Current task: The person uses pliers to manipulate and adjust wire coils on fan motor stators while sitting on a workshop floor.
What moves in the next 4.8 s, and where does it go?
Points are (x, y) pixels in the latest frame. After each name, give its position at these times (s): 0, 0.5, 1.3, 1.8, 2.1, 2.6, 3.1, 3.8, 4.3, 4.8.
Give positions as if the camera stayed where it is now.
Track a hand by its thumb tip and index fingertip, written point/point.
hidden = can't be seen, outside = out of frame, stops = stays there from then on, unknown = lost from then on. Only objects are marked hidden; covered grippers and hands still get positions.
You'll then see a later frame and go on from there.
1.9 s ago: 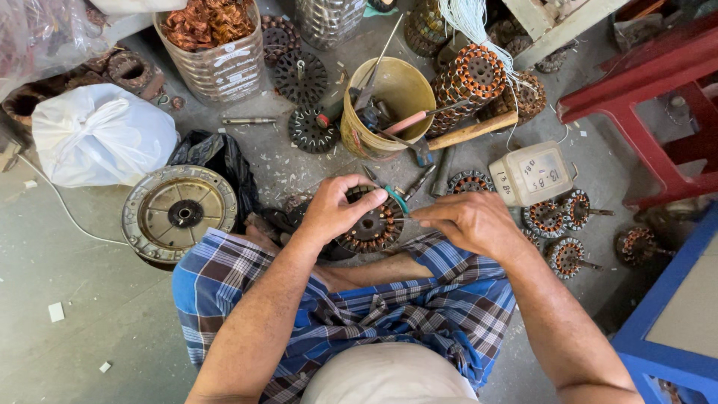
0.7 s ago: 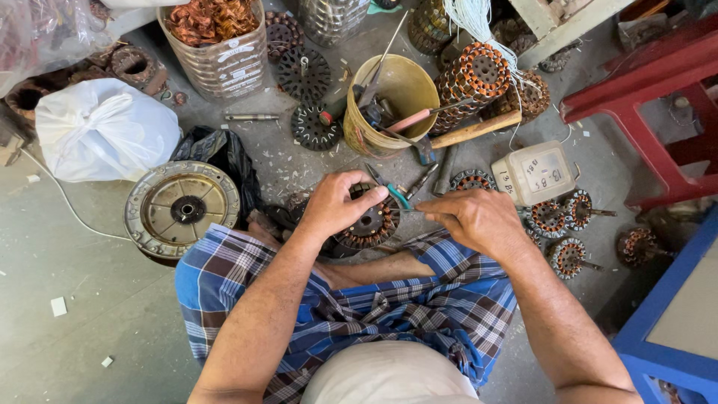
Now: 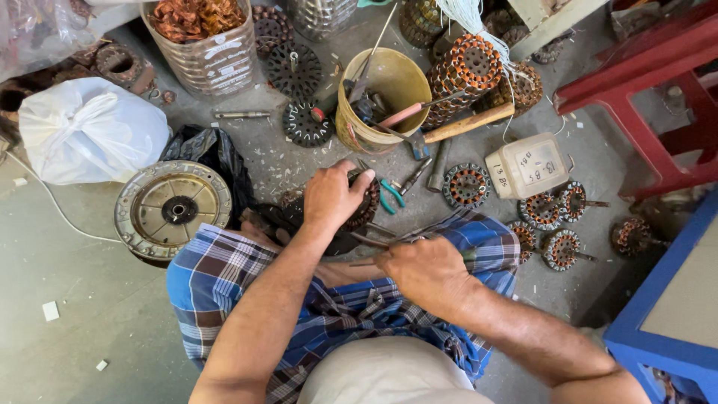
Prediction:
copper-wound fan stator: (358, 200) (364, 220) (363, 207) (365, 218) (375, 166) (351, 166) (353, 170) (347, 167) (351, 174) (355, 182)
thin green-handled screwdriver: (370, 264) (412, 203) (373, 274) (418, 204) (405, 220) (408, 213) (399, 203) (408, 210) (402, 199) (395, 197)
left hand: (374, 174)/(355, 170) (387, 195)/(374, 192) (381, 176)/(356, 180) (376, 173)/(371, 184) (347, 151)/(361, 145) (353, 159)/(342, 146) (355, 163)/(340, 144) (354, 160)/(340, 147) (355, 165)/(341, 150) (362, 170)/(348, 150)
right hand: (407, 261)/(389, 254) (434, 212)/(420, 201) (403, 275)/(386, 266) (389, 212)/(390, 211) (392, 198)/(386, 204) (414, 222)/(404, 204) (411, 218)/(400, 198) (433, 232)/(415, 206) (421, 215)/(407, 194) (417, 214)/(399, 195)

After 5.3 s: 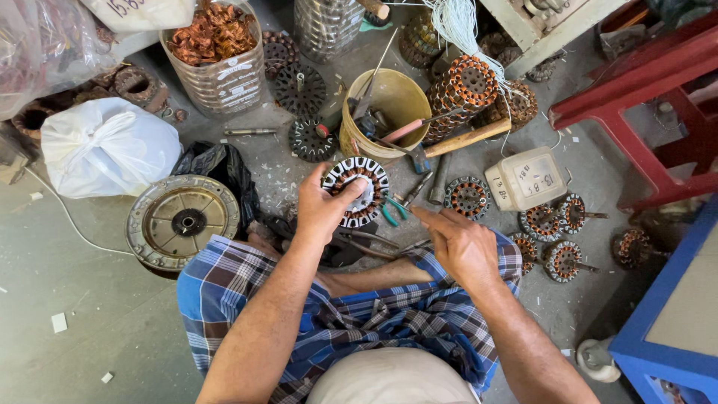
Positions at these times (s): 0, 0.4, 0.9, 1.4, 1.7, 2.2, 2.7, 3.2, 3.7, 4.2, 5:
copper-wound fan stator: (355, 192) (359, 198) (360, 200) (363, 204) (356, 198) (358, 199) (358, 199) (364, 207) (355, 203) (361, 207) (354, 204)
thin green-handled screwdriver: (407, 206) (401, 209) (400, 211) (393, 216) (402, 219) (404, 212) (404, 214) (396, 220) (408, 214) (404, 215) (404, 223)
left hand: (363, 183)/(348, 169) (365, 186)/(354, 172) (367, 189)/(357, 175) (374, 195)/(363, 179) (367, 190)/(348, 173) (366, 187)/(354, 177) (366, 186)/(354, 176) (373, 196)/(364, 178) (368, 192)/(353, 181) (369, 197)/(359, 181) (366, 193)/(352, 182)
right hand: (430, 226)/(415, 207) (425, 226)/(408, 208) (436, 224)/(410, 208) (415, 227)/(398, 210) (425, 235)/(409, 218) (424, 228)/(410, 211) (428, 228)/(412, 210) (413, 230)/(403, 219) (426, 228)/(414, 212) (420, 225)/(411, 213) (425, 236)/(414, 223)

